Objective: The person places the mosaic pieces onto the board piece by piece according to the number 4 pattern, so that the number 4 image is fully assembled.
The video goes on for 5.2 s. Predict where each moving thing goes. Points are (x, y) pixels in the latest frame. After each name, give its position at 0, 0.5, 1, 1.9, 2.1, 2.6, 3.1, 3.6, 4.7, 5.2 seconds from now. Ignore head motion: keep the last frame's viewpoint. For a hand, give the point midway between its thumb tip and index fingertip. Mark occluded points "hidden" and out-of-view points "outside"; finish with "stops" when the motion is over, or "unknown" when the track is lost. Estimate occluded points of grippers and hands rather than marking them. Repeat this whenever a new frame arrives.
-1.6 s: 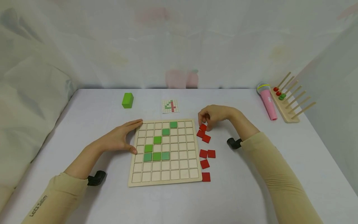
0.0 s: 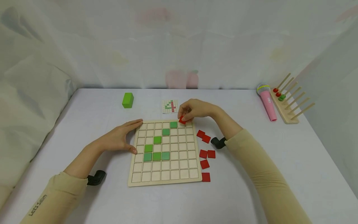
red square tile: (183, 120) (176, 126) (174, 130) stops
right hand: (178, 120) (170, 124) (169, 128) (169, 130) (169, 130) (175, 124) (187, 121) (198, 129) (199, 132) (198, 128)

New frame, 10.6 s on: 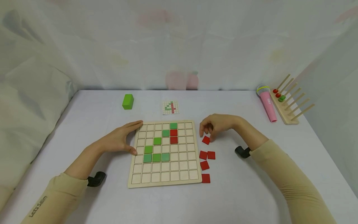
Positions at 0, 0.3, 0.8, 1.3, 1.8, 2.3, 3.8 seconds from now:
red square tile: (206, 141) (206, 141) (206, 140) (205, 135) (197, 134) (186, 138) (174, 148)
right hand: (202, 139) (202, 140) (203, 140) (201, 134) (191, 134) (181, 138) (169, 146)

